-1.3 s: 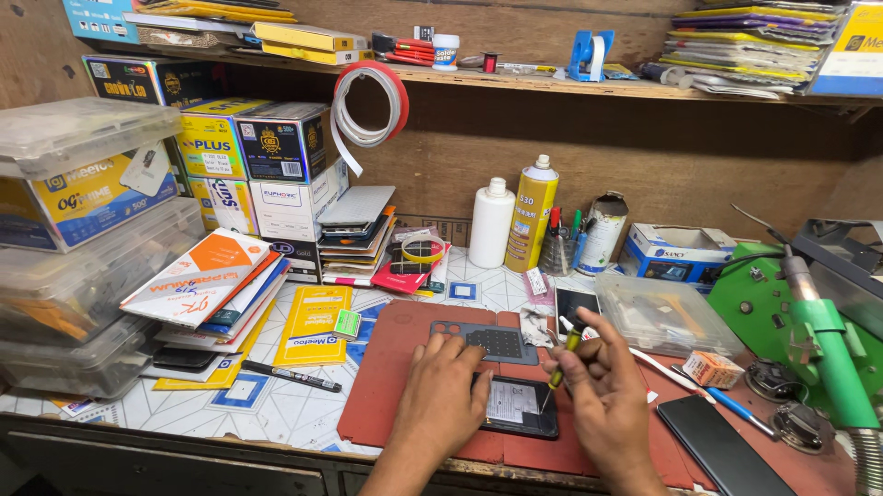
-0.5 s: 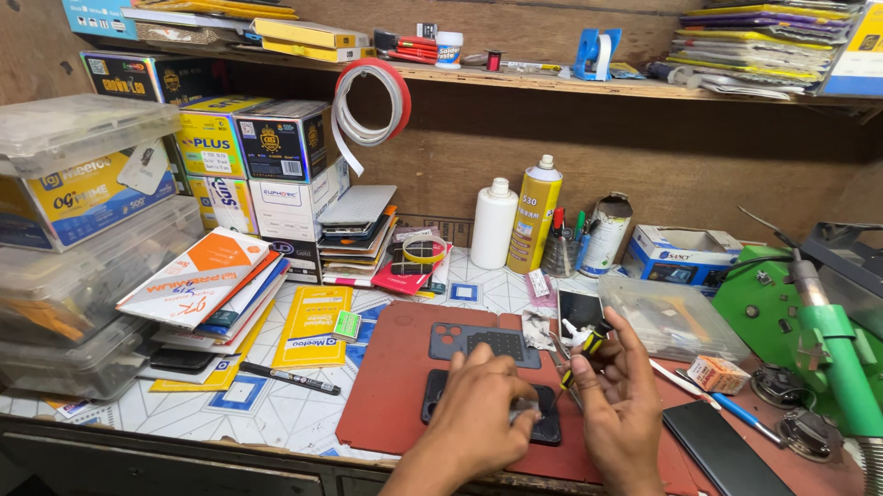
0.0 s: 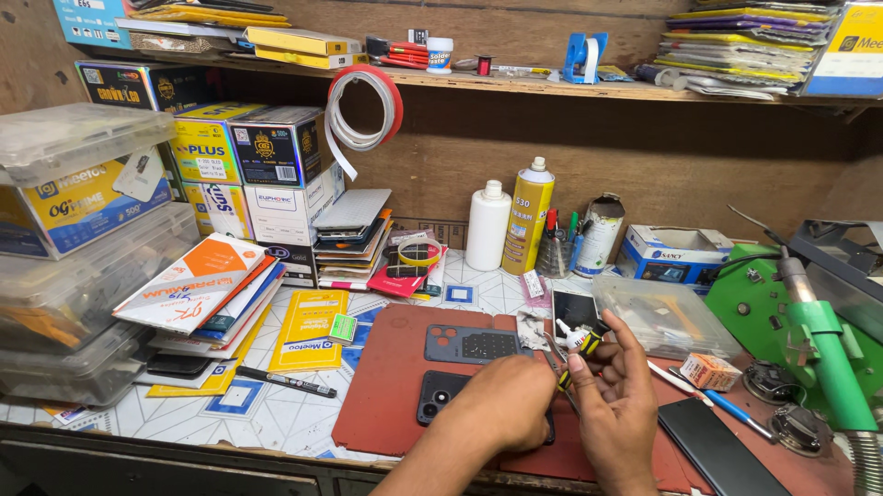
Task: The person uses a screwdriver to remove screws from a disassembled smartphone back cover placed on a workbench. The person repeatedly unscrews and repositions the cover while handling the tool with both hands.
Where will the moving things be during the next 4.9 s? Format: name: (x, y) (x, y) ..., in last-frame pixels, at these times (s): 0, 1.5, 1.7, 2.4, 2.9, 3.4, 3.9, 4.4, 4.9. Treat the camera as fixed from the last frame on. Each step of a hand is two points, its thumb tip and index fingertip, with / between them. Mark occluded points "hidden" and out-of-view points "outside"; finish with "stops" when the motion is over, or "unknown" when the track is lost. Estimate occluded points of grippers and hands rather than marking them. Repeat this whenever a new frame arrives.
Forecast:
yellow and black precision screwdriver: (579, 358) (571, 365) (570, 367) (574, 371) (578, 380) (566, 374) (577, 384) (569, 379) (571, 374)
left hand: (531, 421)/(529, 412) (505, 375)/(491, 363) (494, 373)/(487, 361) (512, 452)/(490, 387) (512, 448)/(488, 376) (516, 453)/(489, 379) (520, 451)/(488, 381) (516, 439)/(486, 383) (511, 431)/(486, 386)
right hand: (573, 358)/(606, 312) (560, 372)/(584, 325) (560, 372)/(585, 325) (554, 386)/(583, 346) (566, 388)/(594, 347) (549, 390)/(568, 348) (559, 398)/(565, 341) (561, 397)/(558, 340) (555, 391)/(557, 329)

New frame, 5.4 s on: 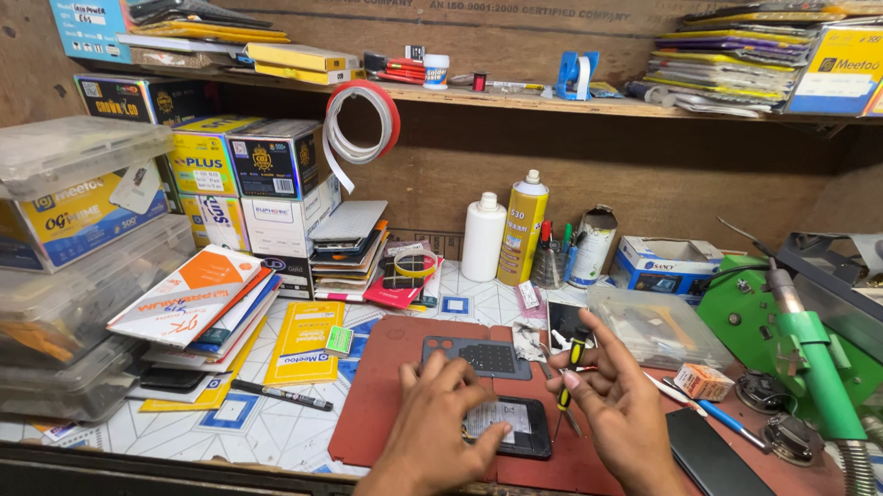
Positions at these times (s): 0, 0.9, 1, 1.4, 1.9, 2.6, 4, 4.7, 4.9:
yellow and black precision screwdriver: (570, 375) (564, 348) (562, 347) (557, 347) (552, 353) (539, 357) (536, 356) (505, 347) (505, 353)
left hand: (505, 434)/(491, 408) (493, 371)/(491, 365) (493, 375)/(486, 368) (460, 381)/(461, 356) (471, 381)/(472, 376) (473, 367)/(480, 363) (434, 369)/(443, 362) (434, 380)/(454, 358) (430, 379)/(453, 354)
right hand: (570, 378)/(586, 317) (555, 348)/(586, 307) (556, 348)/(587, 308) (547, 349)/(579, 310) (548, 351)/(578, 331) (532, 355)/(563, 332) (530, 355)/(560, 312) (495, 350)/(518, 306) (495, 351)/(516, 308)

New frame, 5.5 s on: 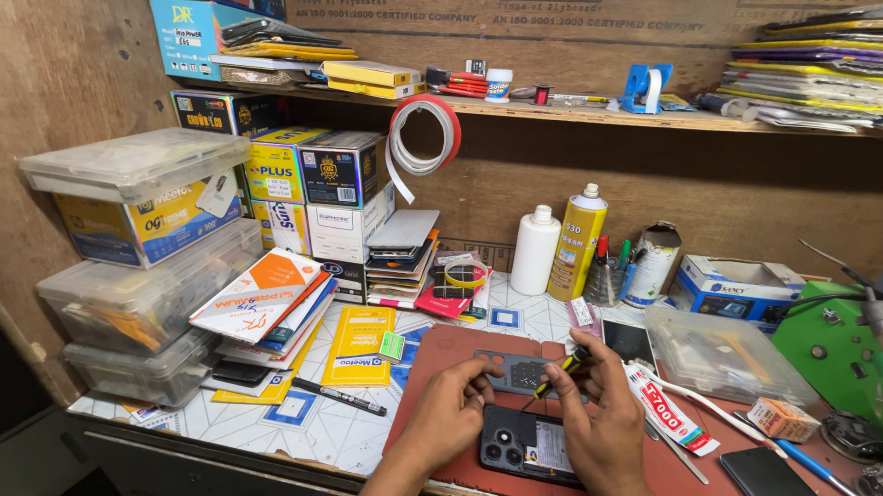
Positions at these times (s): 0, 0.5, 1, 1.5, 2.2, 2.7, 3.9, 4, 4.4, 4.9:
yellow and black precision screwdriver: (559, 372) (553, 378) (545, 369) (550, 372) (538, 371) (531, 369) (534, 362) stops
left hand: (474, 402)/(502, 375) (475, 407)/(502, 381) (479, 396)/(492, 380) (521, 394)/(522, 382) (510, 376)/(501, 394) (505, 379)/(495, 401) (507, 393)/(501, 384) stops
right hand: (553, 370)/(575, 334) (548, 375)/(569, 336) (537, 364)/(549, 326) (562, 355)/(563, 326) (530, 372)/(545, 326) (522, 373)/(535, 321) (522, 371)/(539, 323) (532, 372)/(544, 320) stops

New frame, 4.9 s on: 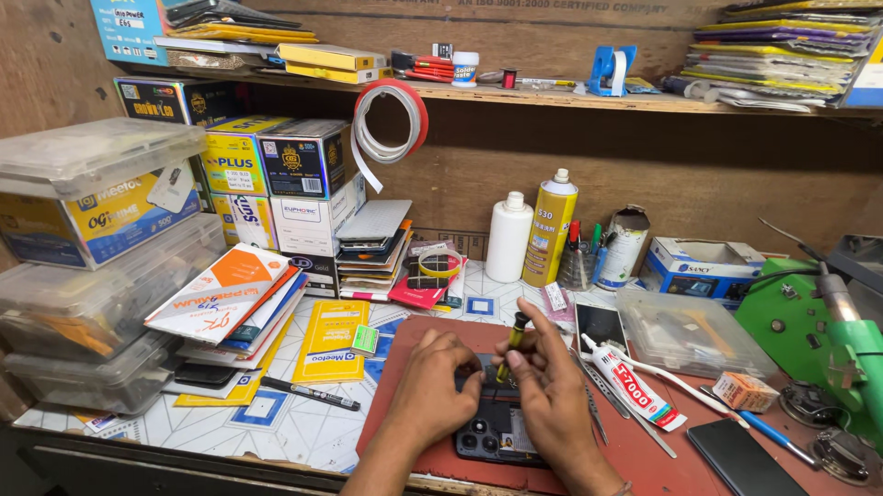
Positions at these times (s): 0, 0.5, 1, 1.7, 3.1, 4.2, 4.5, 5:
yellow and black precision screwdriver: (510, 350) (519, 346) (528, 339) (509, 364) (504, 365) (501, 363) (517, 354) (534, 344)
left hand: (477, 379)/(472, 373) (474, 393)/(488, 387) (486, 409)/(488, 398) (467, 380)/(484, 362) (468, 375)/(474, 365) (468, 372)/(470, 367) (468, 376)/(480, 366) (489, 400)/(488, 393)
right hand: (509, 355)/(518, 301) (519, 354)/(542, 296) (527, 347)/(549, 297) (498, 369)/(513, 319) (501, 370)/(511, 313) (499, 371)/(510, 316) (513, 357)/(531, 303) (532, 345)/(559, 304)

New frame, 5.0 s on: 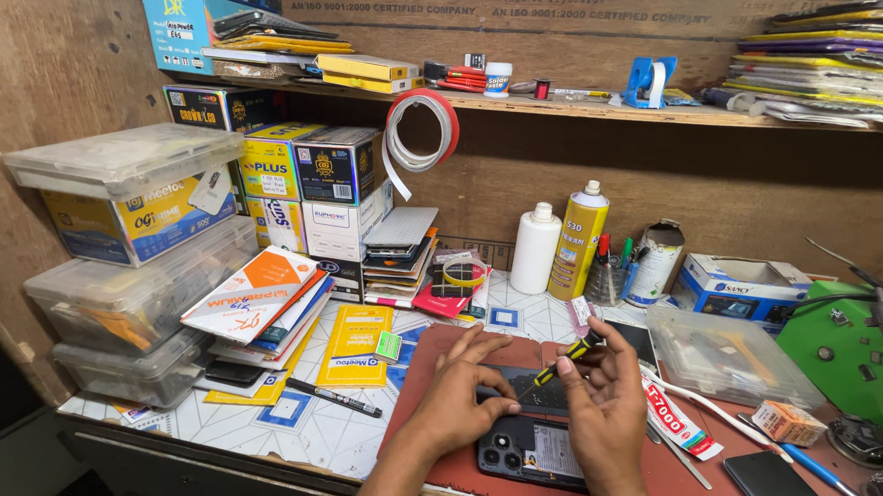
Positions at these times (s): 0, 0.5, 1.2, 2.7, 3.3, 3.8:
yellow and black precision screwdriver: (563, 361) (532, 401) stops
left hand: (514, 415)/(513, 408) (498, 401)/(506, 392) (499, 399)/(505, 386) (500, 399)/(496, 388) stops
right hand: (560, 362)/(590, 321) (526, 399)/(537, 352) (523, 403)/(535, 354) (520, 423)/(534, 368) (536, 414)/(542, 358) (522, 415)/(539, 355)

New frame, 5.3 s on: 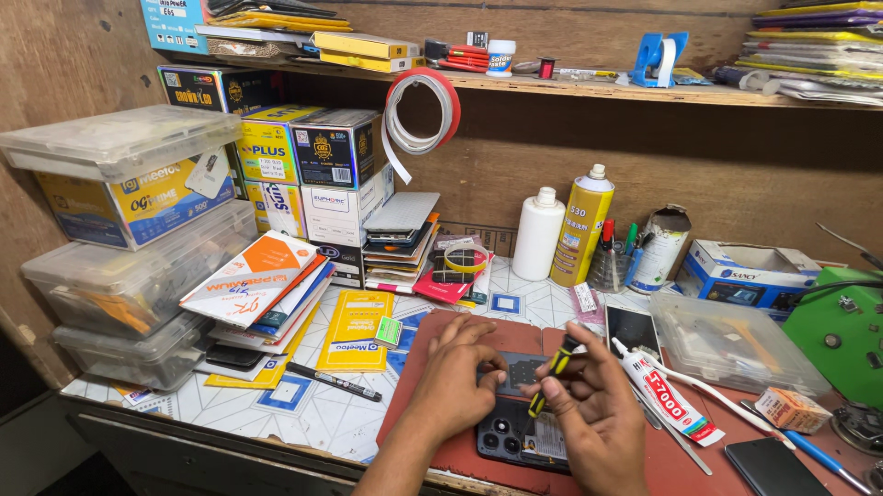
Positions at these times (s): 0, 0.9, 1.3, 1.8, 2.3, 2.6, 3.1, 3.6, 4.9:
yellow and black precision screwdriver: (552, 376) (545, 379) (528, 393) (516, 399) (500, 389) (504, 388) (498, 385) (505, 381) (508, 380)
left hand: (495, 381)/(501, 376) (498, 383)/(509, 372) (498, 381)/(507, 375) (503, 382)/(505, 374) (481, 394)/(493, 375) (488, 395)/(502, 369) (485, 386)/(496, 376) stops
right hand: (549, 383)/(572, 328) (539, 383)/(570, 335) (525, 399)/(554, 348) (511, 411)/(529, 356) (501, 399)/(508, 344) (503, 396)/(512, 340) (484, 401)/(501, 347) (501, 394)/(518, 332) (504, 393)/(524, 328)

